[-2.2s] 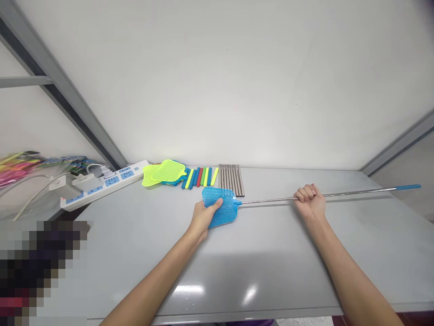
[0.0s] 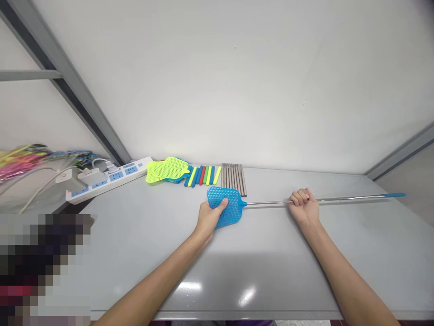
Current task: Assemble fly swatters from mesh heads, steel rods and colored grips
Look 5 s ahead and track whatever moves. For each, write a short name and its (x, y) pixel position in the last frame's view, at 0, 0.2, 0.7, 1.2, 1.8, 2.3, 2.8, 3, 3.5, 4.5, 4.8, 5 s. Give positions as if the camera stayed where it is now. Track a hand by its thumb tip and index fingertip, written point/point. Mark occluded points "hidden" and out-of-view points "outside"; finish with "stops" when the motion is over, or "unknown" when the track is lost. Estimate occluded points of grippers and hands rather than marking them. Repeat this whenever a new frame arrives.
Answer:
left hand: (228, 199)/(227, 199) (228, 198)/(227, 199) (229, 199)/(227, 200) (231, 200)/(230, 200) (231, 200)/(231, 200) (229, 199)/(230, 198) (231, 201)/(231, 199) (231, 202)/(232, 201) (232, 202)/(232, 203) stops
right hand: (305, 189)/(309, 199) (303, 189)/(308, 199) (301, 189)/(306, 199) (299, 190)/(304, 199) (300, 188)/(304, 198) (300, 188)/(303, 196) (295, 187)/(298, 196) (292, 188)/(295, 196) (287, 190)/(291, 198) (281, 192)/(285, 199) (280, 193)/(283, 199) (279, 192)/(280, 196)

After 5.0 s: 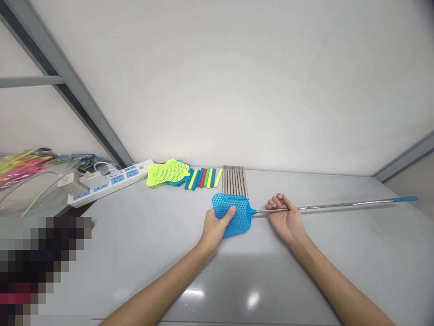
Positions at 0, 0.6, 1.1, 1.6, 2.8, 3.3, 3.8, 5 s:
blue fly swatter with telescopic steel rod: (300, 208) (299, 210) (299, 206) (290, 201) (295, 200) (283, 204) (279, 208) (275, 203)
left hand: (236, 208)/(236, 210) (237, 209)/(237, 211) (238, 209)/(239, 210) (235, 207)/(237, 207) (221, 195)/(209, 185) (231, 205)/(225, 186) (237, 214)/(240, 215) (238, 214)/(234, 224)
right hand: (283, 196)/(284, 199) (277, 198)/(275, 198) (278, 196)/(274, 196) (283, 194)/(285, 192) (283, 193)/(282, 188) (272, 197)/(263, 190) (267, 198)/(254, 198) (312, 188)/(308, 183)

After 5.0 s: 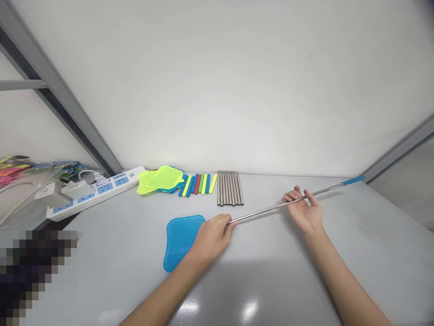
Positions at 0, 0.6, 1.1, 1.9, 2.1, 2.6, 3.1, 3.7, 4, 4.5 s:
blue fly swatter with telescopic steel rod: (271, 208) (271, 211) (266, 210) (261, 214) (261, 216) (261, 217) (260, 219) (259, 220) (259, 220) (262, 215)
left hand: (235, 221)/(231, 232) (238, 226)/(234, 237) (233, 222)/(229, 233) (233, 223)/(229, 232) (235, 225)/(231, 234) (236, 228)/(232, 237) (234, 228)/(231, 237) (236, 230)/(232, 239) (236, 230)/(232, 238) (238, 226)/(234, 235)
right hand: (305, 191)/(301, 187) (308, 192)/(303, 188) (298, 193)/(296, 191) (281, 198)/(287, 207) (280, 198)/(286, 210) (282, 198)/(287, 212) (279, 199)/(284, 214) (274, 202)/(279, 217) (272, 203)/(277, 217) (272, 201)/(275, 207)

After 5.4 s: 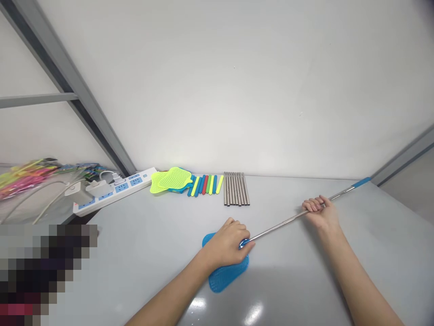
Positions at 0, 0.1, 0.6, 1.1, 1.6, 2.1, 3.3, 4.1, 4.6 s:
blue fly swatter with telescopic steel rod: (286, 221) (284, 220) (280, 216) (270, 214) (268, 215) (269, 214) (256, 213) stops
left hand: (254, 244)/(246, 248) (252, 240)/(245, 247) (239, 228)/(234, 236) (222, 218)/(218, 226) (219, 217)/(216, 226) (220, 219)/(217, 228) (210, 214)/(208, 223) (215, 217)/(211, 227) (218, 219)/(214, 229)
right hand: (315, 196)/(321, 203) (313, 197)/(320, 205) (305, 202)/(311, 212) (293, 203)/(298, 214) (291, 203)/(296, 213) (292, 202)/(296, 213) (283, 201)/(285, 213) (277, 203)/(279, 216) (276, 203)/(278, 216)

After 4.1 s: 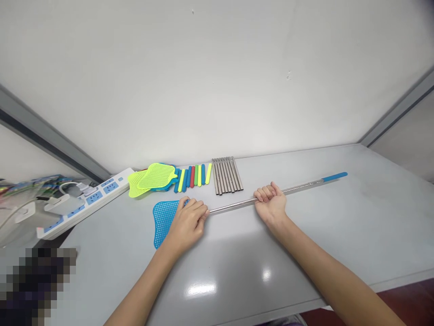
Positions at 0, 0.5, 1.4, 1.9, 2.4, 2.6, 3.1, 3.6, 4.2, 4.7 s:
left hand: (206, 212)/(204, 222) (210, 213)/(208, 224) (211, 212)/(207, 222) (214, 216)/(209, 226) (215, 218)/(212, 229) (216, 218)/(213, 230) (219, 219)/(217, 232) (219, 219)/(214, 230) (217, 222)/(212, 234) (219, 222)/(213, 234)
right hand: (271, 183)/(275, 196) (270, 184)/(273, 197) (262, 183)/(266, 195) (254, 185)/(260, 193) (257, 186)/(260, 198) (256, 186)/(259, 199) (252, 190)/(254, 203) stops

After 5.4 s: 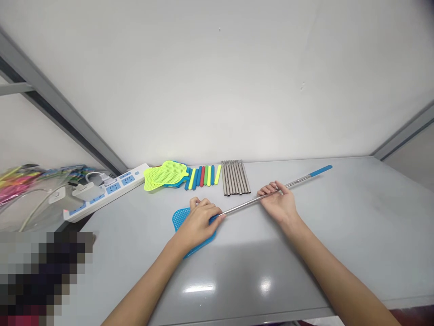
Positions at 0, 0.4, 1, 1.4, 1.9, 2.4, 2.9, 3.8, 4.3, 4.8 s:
blue fly swatter with telescopic steel rod: (253, 200) (253, 201) (253, 208) (254, 208) (253, 208) (252, 209) stops
left hand: (225, 216)/(224, 221) (225, 215)/(222, 221) (226, 221)/(217, 231) (225, 220)/(217, 231) (224, 219)/(214, 230) (224, 219)/(213, 231) (225, 220)/(215, 232) (227, 221)/(218, 233) (228, 221)/(220, 232) (229, 222)/(222, 234)
right hand: (275, 182)/(277, 188) (279, 182)/(283, 188) (279, 188)/(283, 201) (279, 189)/(283, 202) (277, 189)/(281, 203) (276, 190)/(280, 204) (275, 191)/(279, 205) (272, 191)/(276, 205) stops

